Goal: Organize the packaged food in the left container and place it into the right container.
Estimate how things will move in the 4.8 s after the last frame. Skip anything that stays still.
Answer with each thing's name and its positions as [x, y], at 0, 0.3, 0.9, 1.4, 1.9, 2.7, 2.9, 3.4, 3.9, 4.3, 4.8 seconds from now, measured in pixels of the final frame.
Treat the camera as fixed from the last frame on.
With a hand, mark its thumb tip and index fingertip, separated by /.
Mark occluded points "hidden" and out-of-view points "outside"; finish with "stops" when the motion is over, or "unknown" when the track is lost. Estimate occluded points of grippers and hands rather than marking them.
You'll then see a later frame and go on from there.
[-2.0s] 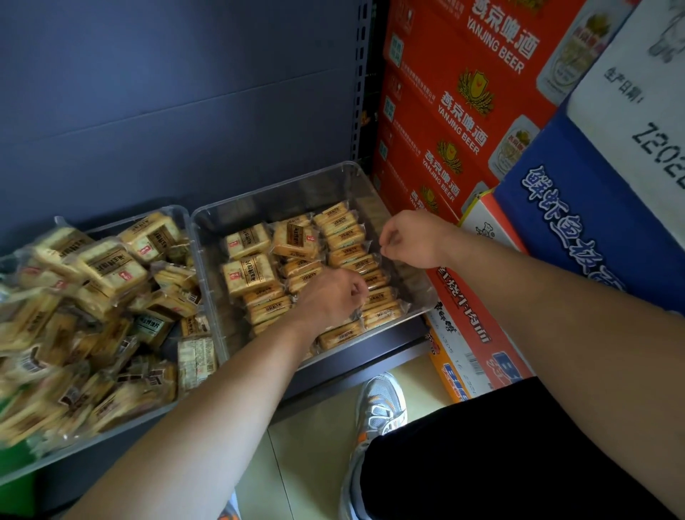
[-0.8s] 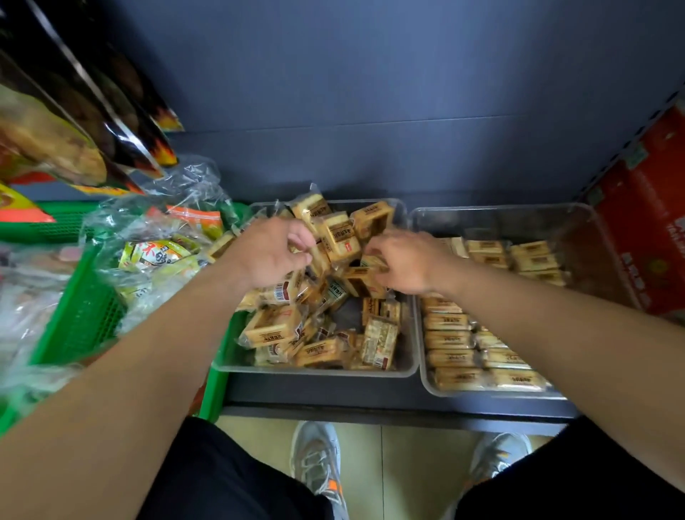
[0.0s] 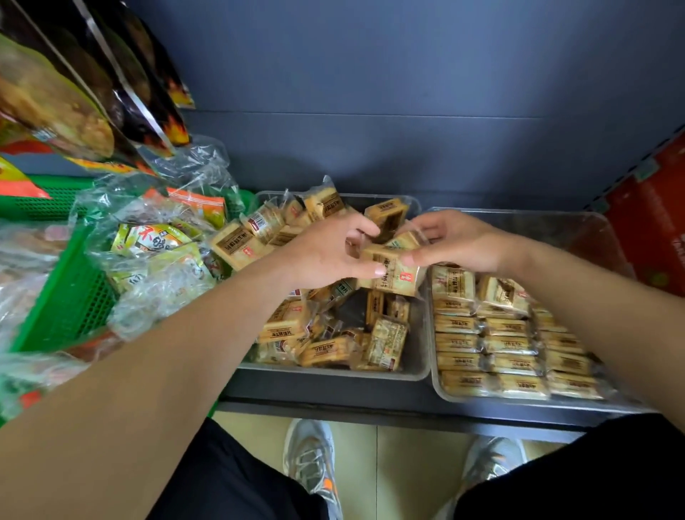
green-label cracker packet: [405, 242] [411, 248] [422, 240] [301, 228] [304, 225] [292, 215] [293, 217] [300, 215] [400, 223] [488, 227] [493, 230]
green-label cracker packet: [340, 289] [340, 289] [340, 289] [340, 289] [340, 289] [339, 257] [346, 270] [348, 254] [556, 237] [571, 232] [555, 245]
brown-label cracker packet: [390, 270] [375, 273] [379, 319] hidden hidden hidden hidden hidden hidden hidden hidden
left hand: [385, 270]/[381, 234] [367, 262]/[374, 249] [357, 244]/[356, 227] [308, 222]/[303, 209] [309, 220]/[300, 204] [297, 208]/[287, 196] [299, 210]/[289, 198] [305, 211]/[293, 199] [393, 234]/[397, 200] [473, 236]/[462, 206] [478, 238]/[464, 213]
right hand: [400, 265]/[392, 246] [412, 240]/[402, 234] [422, 214]/[411, 210] [376, 267]/[363, 233] [360, 267]/[342, 237] [346, 277]/[340, 250] [346, 281]/[347, 254] [353, 261]/[354, 253] [559, 239]/[558, 228] [581, 232]/[579, 216] [570, 244]/[566, 228]

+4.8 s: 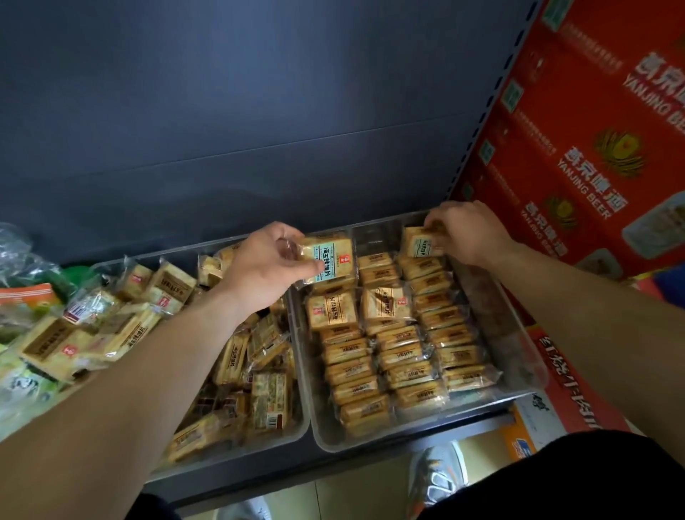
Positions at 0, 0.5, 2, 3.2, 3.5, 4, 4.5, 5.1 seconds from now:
green-label cracker packet: [326, 259] [344, 262] [434, 255] [434, 274] stops
brown-label cracker packet: hidden hidden hidden [229, 360] [229, 360] [232, 360] [232, 361] [173, 306]
brown-label cracker packet: hidden hidden hidden [270, 351] [270, 351] [266, 392] [265, 398] [260, 349]
left hand: [325, 267]/[308, 242] [342, 270]/[324, 242] [418, 274]/[424, 269] [204, 322]/[201, 298] [176, 354]/[178, 323] [226, 380]/[240, 334] [234, 369]/[238, 334] [146, 289]/[153, 290]
right hand: [432, 241]/[425, 226] [428, 241]/[423, 225] [470, 259]/[463, 247] [337, 254]/[333, 237] [245, 338]/[252, 311] [262, 382]/[272, 361] [258, 396]/[257, 370] [266, 352]/[238, 323]

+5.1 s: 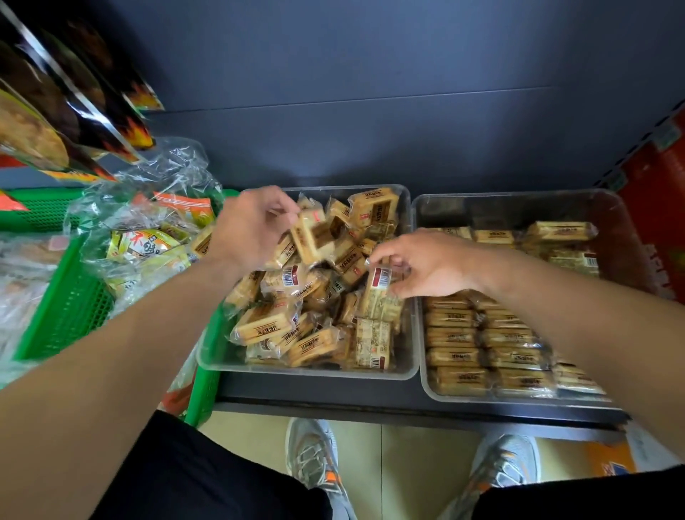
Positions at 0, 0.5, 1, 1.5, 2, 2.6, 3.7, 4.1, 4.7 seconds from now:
brown-label cracker packet: [312, 236] [286, 226] [248, 219] hidden hidden hidden hidden hidden hidden
brown-label cracker packet: [381, 292] [376, 243] hidden hidden hidden hidden hidden hidden hidden
brown-label cracker packet: hidden hidden hidden hidden [238, 278] [198, 304] [198, 304] [198, 304] [280, 340]
left hand: [297, 215]/[302, 217] [260, 208]/[261, 209] [214, 205]/[214, 204] [267, 243]/[268, 230] [263, 261]/[270, 250] [249, 272]/[260, 261] [233, 264]/[244, 250] [263, 282]/[247, 297] [224, 288]/[226, 262]
right hand: [389, 295]/[364, 264] [387, 244]/[377, 208] [282, 259]/[296, 237] [339, 308]/[351, 286] [279, 289]/[279, 243] [296, 284]/[291, 234] [282, 282]/[285, 257] [267, 261]/[307, 273] [278, 324]/[277, 304]

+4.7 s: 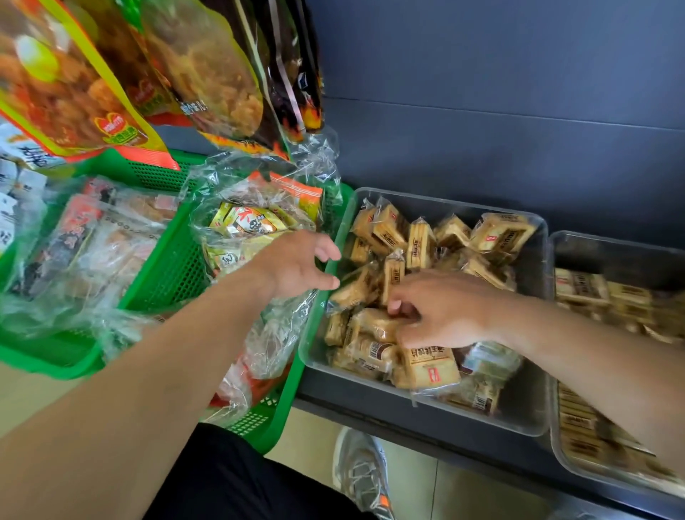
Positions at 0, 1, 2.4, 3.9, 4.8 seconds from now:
green-label cracker packet: hidden hidden [384, 250] [390, 229] [337, 231]
left hand: [338, 285]/[339, 259] [332, 270]/[335, 246] [340, 233]/[340, 222] [382, 236]/[384, 209] [333, 230]/[329, 208]
right hand: [395, 338]/[389, 315] [450, 305]/[466, 234] [363, 253]/[365, 252] [412, 185]/[415, 204] [364, 303]/[369, 296]

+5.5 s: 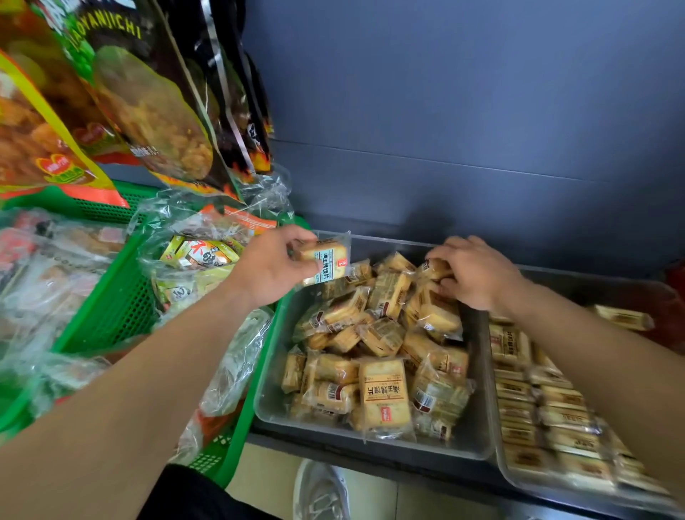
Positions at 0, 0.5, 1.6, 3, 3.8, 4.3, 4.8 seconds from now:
green-label cracker packet: [323, 262] [332, 254] [308, 249] [308, 253] [392, 259] [622, 356] [656, 373]
clear-wrapped cracker packet: hidden hidden [381, 276] [381, 301] [441, 292] hidden hidden
left hand: [321, 263]/[317, 239] [330, 253]/[326, 235] [303, 246]/[296, 226] [302, 254]/[299, 230] [385, 266]/[381, 233] [614, 364]/[618, 335] [644, 383]/[650, 367]
right hand: [440, 280]/[427, 257] [407, 287]/[402, 271] [367, 281]/[382, 254] [382, 312]/[374, 285] [444, 306]/[441, 269] outside outside

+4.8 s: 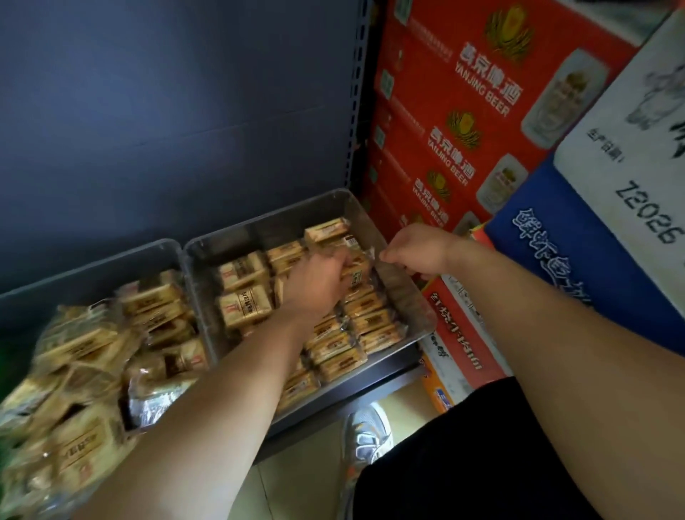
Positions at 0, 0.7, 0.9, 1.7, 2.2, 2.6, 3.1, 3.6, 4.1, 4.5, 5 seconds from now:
green-label cracker packet: [342, 251] [342, 251] [337, 244] [334, 238] [327, 231] [331, 229] [336, 227] hidden hidden hidden hidden
green-label cracker packet: [353, 263] [348, 274] [347, 275] [348, 266] [340, 247] [332, 244] [341, 248] [343, 247] [333, 247] [341, 247] [341, 247]
left hand: [350, 274]/[348, 260] [321, 246]/[326, 245] [324, 258]/[325, 243] [317, 235]/[315, 236] [309, 226]/[306, 227] [335, 258]/[326, 229] [333, 255]/[325, 229] [339, 253]/[338, 237] [314, 250]/[315, 222] [114, 315]/[86, 265] [8, 410]/outside
right hand: [377, 252]/[385, 261] [358, 268]/[342, 249] [354, 276]/[342, 252] [358, 260]/[348, 248] [351, 243]/[349, 228] [344, 246]/[338, 237] [356, 238]/[356, 216] [355, 248]/[354, 224] [339, 237]/[332, 203] [186, 268]/[174, 218] [114, 344]/[101, 292]

